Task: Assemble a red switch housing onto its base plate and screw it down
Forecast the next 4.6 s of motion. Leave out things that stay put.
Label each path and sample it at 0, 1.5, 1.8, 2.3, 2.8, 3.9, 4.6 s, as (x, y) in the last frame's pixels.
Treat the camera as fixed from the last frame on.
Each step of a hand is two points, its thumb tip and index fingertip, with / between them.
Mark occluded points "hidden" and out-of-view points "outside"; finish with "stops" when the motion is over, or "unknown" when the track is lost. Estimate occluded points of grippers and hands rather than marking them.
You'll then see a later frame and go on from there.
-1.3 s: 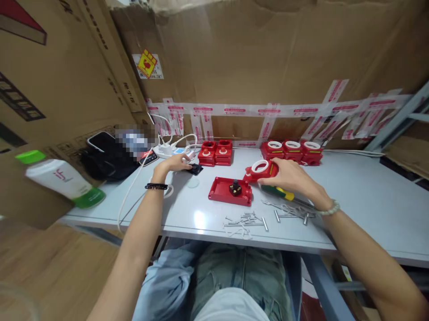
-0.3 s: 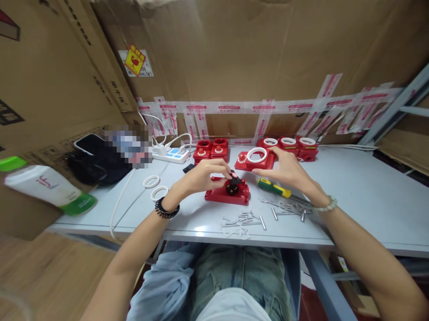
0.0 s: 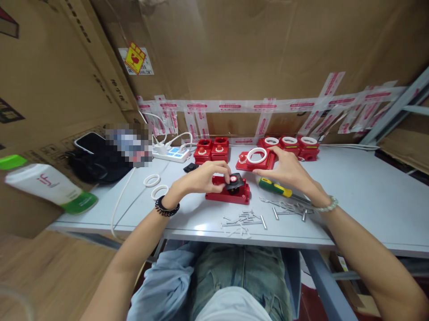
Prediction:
red switch housing with white ring: (256, 160) (256, 161) (255, 162) (261, 155) (261, 155) (261, 155) (240, 169)
left hand: (222, 185)/(229, 186) (233, 182)/(237, 181) (235, 181)/(238, 180) (232, 204)/(238, 174) (240, 192)/(246, 180) (239, 191)/(243, 180) (234, 187)/(238, 153)
right hand: (253, 171)/(263, 151) (253, 172)/(262, 150) (253, 172)/(261, 153) (259, 166)/(266, 143) (258, 166)/(266, 144) (258, 166)/(267, 143) (242, 183)/(247, 162)

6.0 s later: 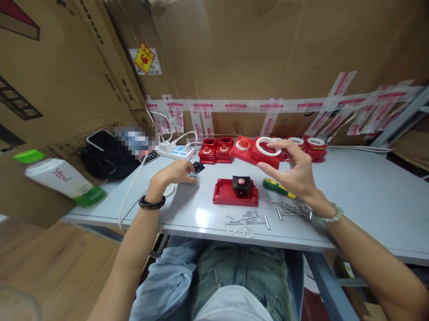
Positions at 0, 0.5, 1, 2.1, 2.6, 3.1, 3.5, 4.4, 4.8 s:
red switch housing with white ring: (258, 152) (266, 145) (264, 146) (238, 179) (238, 182) (238, 185) stops
clear round disc: (196, 179) (242, 179) (241, 180) hidden hidden hidden hidden hidden hidden
left hand: (197, 181)/(194, 175) (246, 188)/(246, 177) (244, 188)/(244, 178) (241, 193)/(245, 166) (239, 195)/(244, 168) (239, 197)/(244, 175) (240, 197)/(245, 175) stops
right hand: (259, 163)/(266, 147) (267, 156)/(274, 141) (265, 158)/(274, 143) (243, 190)/(242, 178) (245, 196)/(241, 183) (248, 194)/(240, 185) (250, 194)/(240, 185) (249, 195)/(243, 189) (249, 195)/(242, 189)

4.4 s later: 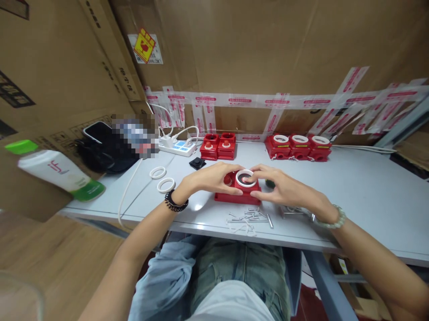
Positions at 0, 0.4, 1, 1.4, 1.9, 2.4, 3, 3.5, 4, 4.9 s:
right hand: (253, 194)/(247, 187) (253, 193)/(246, 187) (252, 192)/(240, 187) (250, 192)/(242, 189) (251, 192)/(242, 189) (252, 192)/(238, 187) (252, 193)/(246, 170) (253, 193)/(246, 173) (255, 192)/(245, 182) (255, 193)/(245, 180)

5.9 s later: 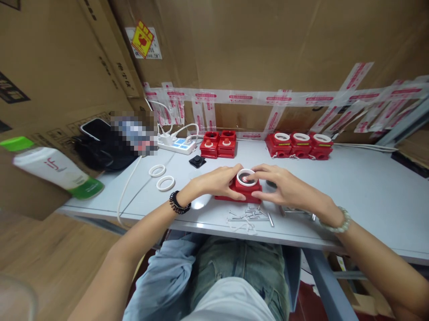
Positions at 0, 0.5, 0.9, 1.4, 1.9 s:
green and yellow screwdriver: (273, 182) (273, 182) (286, 182) (311, 168) (272, 179)
left hand: (246, 200)/(241, 181) (244, 202)/(243, 179) (245, 200)/(242, 178) (244, 195)/(242, 172) (244, 194)/(242, 174)
right hand: (255, 192)/(244, 181) (270, 182)/(269, 169) (277, 180)/(281, 178) (296, 146)/(304, 150) (261, 168)/(272, 172)

